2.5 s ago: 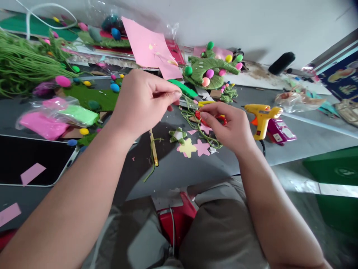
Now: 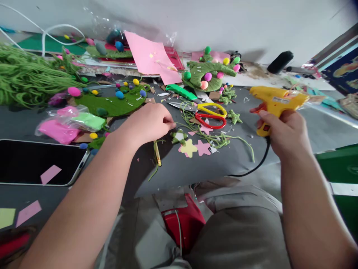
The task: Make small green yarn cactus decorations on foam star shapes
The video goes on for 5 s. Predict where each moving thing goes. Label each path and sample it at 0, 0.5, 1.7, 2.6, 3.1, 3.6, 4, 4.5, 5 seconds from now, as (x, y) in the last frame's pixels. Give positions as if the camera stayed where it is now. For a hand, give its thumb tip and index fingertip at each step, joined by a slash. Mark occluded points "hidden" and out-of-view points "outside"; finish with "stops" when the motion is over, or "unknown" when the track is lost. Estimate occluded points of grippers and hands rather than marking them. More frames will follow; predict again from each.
yellow hot glue gun: (276, 103) (217, 124) (209, 127) (264, 114) (264, 113) (257, 114) stops
short green yarn piece: (180, 124) (180, 125) (180, 126) (181, 126) (183, 125) (185, 125) (187, 125) (182, 132) (182, 132)
right hand: (258, 114)/(255, 112) (210, 133)/(223, 148) (202, 137)/(226, 148) (250, 119)/(251, 129) (253, 118)/(259, 123) (198, 134)/(193, 119) (193, 127)/(195, 130) (191, 135)/(191, 137) (193, 136)/(193, 138)

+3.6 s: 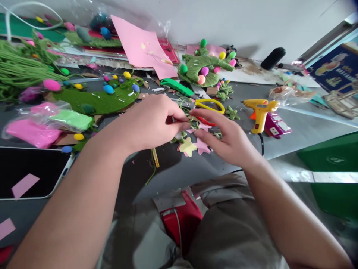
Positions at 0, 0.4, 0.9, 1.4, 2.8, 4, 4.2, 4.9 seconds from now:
short green yarn piece: (184, 123) (186, 122) (181, 130) stops
right hand: (199, 132)/(193, 116) (193, 125)/(195, 128) (190, 133)/(190, 135) (192, 134)/(192, 136) (190, 127)/(192, 131) (182, 127)/(188, 133) (183, 126)/(187, 133) (184, 131)/(187, 134)

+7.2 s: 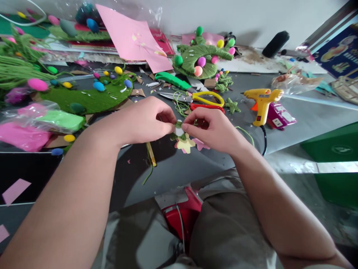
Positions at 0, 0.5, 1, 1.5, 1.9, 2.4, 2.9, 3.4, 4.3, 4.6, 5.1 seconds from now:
white foam star wrapped in green yarn: (179, 131) (180, 129) (180, 130) (182, 128) (182, 127) (184, 124) (184, 120) (187, 122) (190, 120) stops
left hand: (175, 129)/(175, 129) (177, 125)/(180, 128) (180, 122)/(177, 128) (178, 120)/(175, 125) (178, 119)/(175, 124) (179, 118)/(174, 122) (183, 107)/(179, 117) (187, 119)/(190, 115) (194, 106)/(188, 111) (188, 98)/(184, 107) (188, 106)/(180, 106)
right hand: (183, 128)/(186, 130) (183, 125)/(188, 129) (183, 125)/(187, 130) (185, 122)/(190, 129) (185, 119)/(191, 127) (188, 117)/(196, 116) (189, 114)/(198, 114) (188, 118)/(192, 113) (193, 116)/(195, 110) (195, 116)/(197, 111) (195, 114)/(197, 111)

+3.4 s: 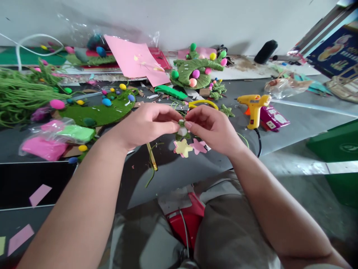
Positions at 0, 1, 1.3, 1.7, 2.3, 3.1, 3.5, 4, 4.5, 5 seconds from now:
yellow hot glue gun: (254, 104) (254, 104) (254, 104) (254, 104) (254, 104) (254, 104) (254, 104) (254, 104) (254, 104) (270, 94)
white foam star wrapped in green yarn: (182, 130) (185, 128) (186, 129) (187, 129) (187, 131) (187, 124) (186, 125) (186, 122) (194, 124) (194, 122)
left hand: (182, 127)/(185, 123) (187, 116)/(184, 120) (182, 110)/(180, 117) (183, 116)/(176, 116) (190, 127)/(189, 123) (188, 123)/(186, 117) (187, 124)/(184, 119) (187, 122)/(182, 116) (194, 123)/(191, 118) (195, 122)/(191, 117)
right hand: (183, 126)/(187, 122) (187, 124)/(189, 119) (189, 124)/(191, 120) (190, 123)/(192, 119) (189, 127)/(190, 121) (199, 121)/(196, 123) (197, 122)/(196, 123) (201, 119)/(200, 120) (256, 110)/(262, 114) (250, 108)/(248, 105)

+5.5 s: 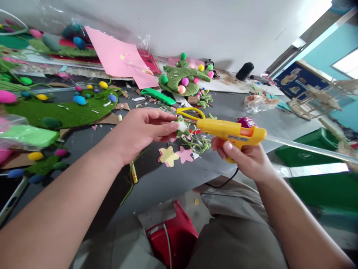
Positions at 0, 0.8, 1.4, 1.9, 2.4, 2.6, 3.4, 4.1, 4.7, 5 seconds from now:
yellow hot glue gun: (232, 132) (225, 135) (224, 135) (225, 134) (226, 134) (226, 134) (242, 120) stops
white foam star wrapped in green yarn: (182, 126) (182, 127) (182, 128) (182, 126) (182, 125) (181, 126) (180, 121) (184, 129) (188, 134) (188, 135)
left hand: (183, 127)/(179, 121) (182, 125)/(179, 120) (183, 127)/(178, 121) (182, 126)/(177, 120) (182, 125)/(177, 119) (182, 124)/(177, 119) (176, 119)/(172, 115) (182, 128)/(181, 122) (186, 132)/(184, 127) (189, 126)/(185, 128)
right hand: (224, 144)/(216, 147) (212, 146)/(203, 140) (211, 146)/(204, 145) (213, 144)/(206, 141) (213, 145)/(204, 137) (213, 145)/(205, 138) (230, 124)/(226, 132) (233, 127)/(242, 134) (198, 126)/(194, 125) (192, 128)/(191, 129)

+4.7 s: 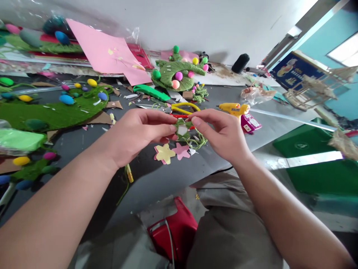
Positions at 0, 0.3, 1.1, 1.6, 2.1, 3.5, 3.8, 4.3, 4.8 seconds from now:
left hand: (180, 128)/(178, 122) (182, 121)/(179, 124) (181, 127)/(177, 124) (182, 128)/(179, 124) (181, 129)/(180, 125) (183, 132)/(181, 126) (184, 134)/(183, 127) stops
right hand: (192, 121)/(188, 119) (186, 123)/(185, 124) (186, 122)/(186, 125) (185, 124)/(183, 126) (178, 124)/(183, 130) (189, 115)/(194, 127) (194, 109)/(195, 127) (183, 125)/(186, 127) (181, 121)/(187, 128)

